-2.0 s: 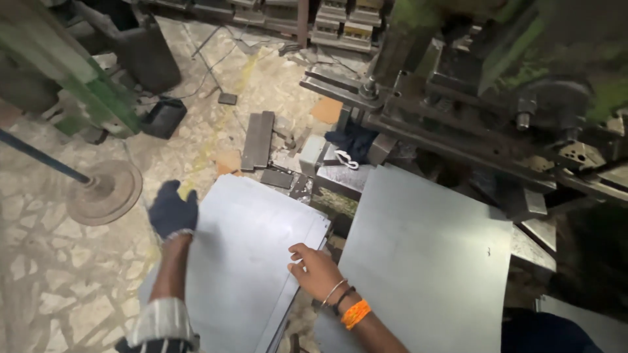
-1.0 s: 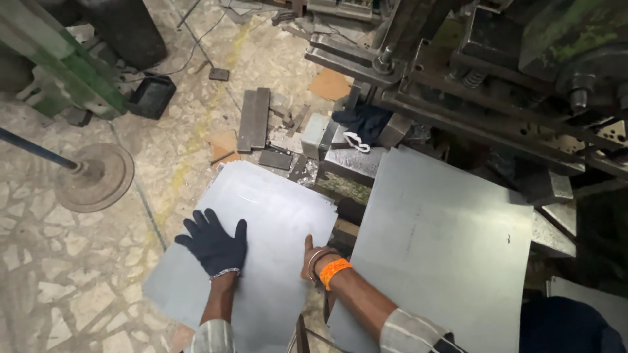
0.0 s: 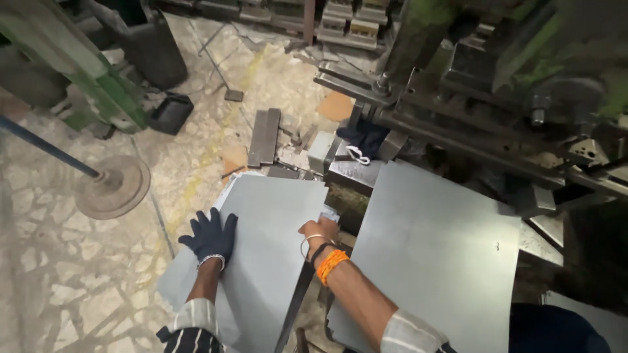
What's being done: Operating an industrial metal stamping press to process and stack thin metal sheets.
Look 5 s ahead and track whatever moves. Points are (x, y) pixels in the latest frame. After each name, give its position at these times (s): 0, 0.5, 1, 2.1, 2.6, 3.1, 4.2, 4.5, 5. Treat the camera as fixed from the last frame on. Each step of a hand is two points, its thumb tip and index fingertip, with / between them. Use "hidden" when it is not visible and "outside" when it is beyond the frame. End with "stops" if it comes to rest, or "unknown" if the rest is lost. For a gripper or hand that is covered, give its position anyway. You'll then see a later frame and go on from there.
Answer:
thin grey metal sheet: (263, 260) (290, 243) (432, 245) (474, 181) (462, 181) (453, 188) (423, 261) stops
thin grey metal sheet: hidden (248, 231) (248, 231) (248, 231) (248, 231) (248, 231) (248, 231) (248, 231) (238, 247)
left hand: (232, 213)/(213, 209) (243, 206)/(235, 212) (365, 176)/(360, 193) (427, 143)/(412, 138) (420, 141)/(406, 137) (424, 143)/(409, 137) (337, 206)/(331, 190) (314, 207)/(314, 198) (223, 203)/(178, 204)
right hand: (302, 232)/(312, 224) (341, 203)/(347, 195) (509, 269)/(511, 234) (555, 173)/(558, 174) (545, 171)/(548, 177) (533, 177)/(532, 178) (515, 269)/(542, 247) (372, 242)/(369, 223) (306, 241)/(302, 229)

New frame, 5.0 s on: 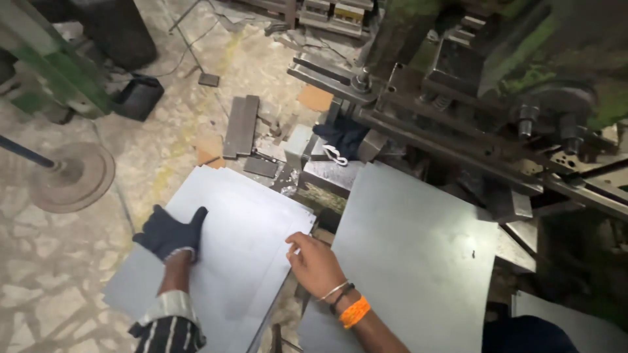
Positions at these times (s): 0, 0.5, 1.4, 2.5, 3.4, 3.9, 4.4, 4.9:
thin grey metal sheet: (221, 257) (213, 243) (440, 230) (452, 191) (443, 195) (420, 279) (419, 272) (419, 272)
thin grey metal sheet: hidden hidden (233, 233) (233, 233) (233, 233) (233, 233) (233, 233) (236, 265)
left hand: (206, 211)/(156, 211) (159, 174)/(144, 192) (390, 213)/(359, 189) (416, 150)/(399, 144) (417, 154)/(404, 143) (378, 263)/(369, 228) (332, 222)/(330, 207) (241, 214)/(190, 209)
right hand: (293, 257)/(288, 244) (308, 248)/(327, 209) (539, 264)/(539, 244) (543, 198)/(547, 201) (533, 197)/(537, 185) (510, 322)/(515, 292) (386, 265)/(389, 242) (297, 247)/(294, 246)

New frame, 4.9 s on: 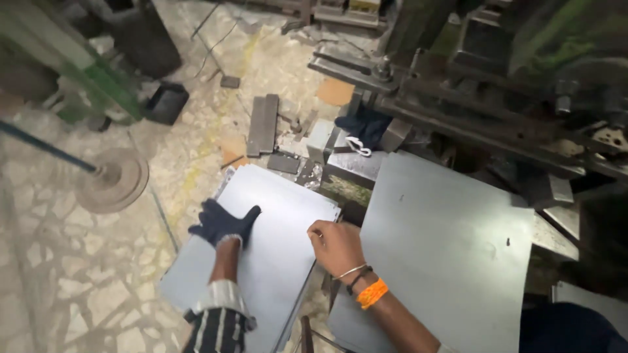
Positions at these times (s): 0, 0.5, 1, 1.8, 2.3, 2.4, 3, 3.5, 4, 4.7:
thin grey metal sheet: (255, 255) (253, 252) (239, 246) (369, 224) (434, 195) (433, 182) (441, 174) (438, 174) (433, 173) (410, 245)
left hand: (258, 205)/(208, 200) (259, 209)/(224, 195) (214, 197)/(192, 213) (310, 201)/(317, 192) (405, 182)/(394, 167) (411, 167)/(392, 154) (418, 143)/(405, 135) (397, 132)/(397, 131) (430, 141)/(410, 131) (384, 233)/(374, 199)
right hand: (313, 238)/(310, 237) (311, 247)/(310, 239) (312, 249)/(313, 243) (457, 291)/(470, 261) (546, 238)/(554, 222) (547, 232)/(539, 214) (562, 192)/(567, 188) (557, 194)/(557, 187) (552, 186)/(559, 173) (510, 293)/(545, 270)

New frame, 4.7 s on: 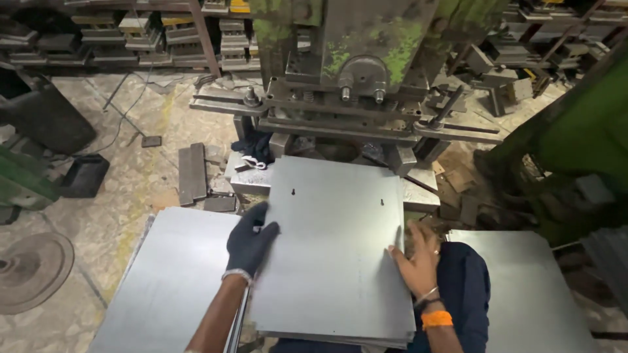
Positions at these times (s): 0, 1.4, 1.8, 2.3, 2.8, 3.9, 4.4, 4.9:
thin grey metal sheet: (334, 245) (371, 236) stops
thin grey metal sheet: (172, 282) (180, 285) (178, 281) (140, 274) (263, 228) (340, 169) (340, 169) (338, 174)
left hand: (275, 230)/(264, 206) (168, 241)/(137, 236) (158, 235)/(115, 247) (77, 229)/(67, 250) (169, 227)/(170, 211) (297, 140)/(285, 140) stops
right hand: (391, 249)/(409, 223) (224, 268)/(230, 265) (228, 272)/(234, 265) (221, 256)/(220, 242) (334, 232)/(344, 219) (403, 154)/(405, 153) (392, 146)/(397, 151) (395, 149)/(396, 147)

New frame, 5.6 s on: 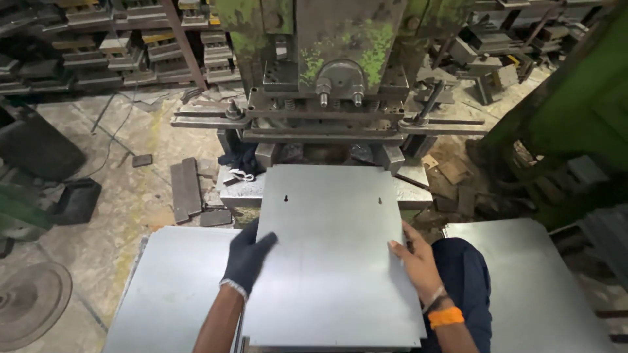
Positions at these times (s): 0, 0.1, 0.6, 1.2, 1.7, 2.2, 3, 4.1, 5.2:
thin grey metal sheet: (175, 292) (175, 292) (175, 292) (166, 313) (162, 316) (160, 316) (304, 245) (336, 182) (332, 188)
left hand: (273, 240)/(266, 219) (257, 226)/(249, 211) (224, 234)/(226, 230) (153, 263)/(126, 274) (156, 269)/(113, 276) (111, 272)/(98, 300) (242, 255)/(245, 241) (297, 159)/(275, 161) (282, 157)/(272, 158)
right hand: (392, 246)/(399, 224) (397, 241)/(407, 218) (237, 250)/(232, 242) (212, 279)/(213, 271) (217, 303)/(225, 298) (220, 292)/(222, 284) (373, 242)/(371, 224) (390, 164)/(396, 164) (382, 158)/(387, 159)

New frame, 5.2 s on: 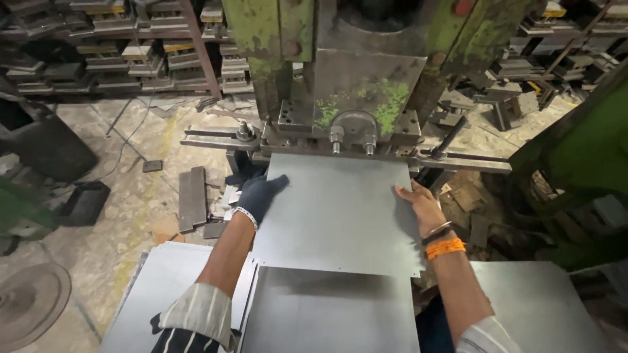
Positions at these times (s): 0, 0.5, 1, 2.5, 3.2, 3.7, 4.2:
thin grey metal sheet: (338, 212) (333, 237) (329, 276) stops
thin grey metal sheet: (172, 302) (172, 302) (172, 302) (160, 329) (147, 302) (299, 265) (337, 211)
left hand: (288, 177)/(278, 176) (291, 223)/(268, 205) (246, 258)/(244, 238) (144, 279)/(108, 299) (60, 260)/(61, 284) (234, 283)/(236, 260) (287, 202)/(276, 193)
right hand: (391, 184)/(396, 185) (394, 239)/(401, 218) (399, 274)/(412, 253) (208, 317)/(208, 307) (213, 283)/(229, 260) (374, 262)/(373, 243) (403, 196)/(404, 188)

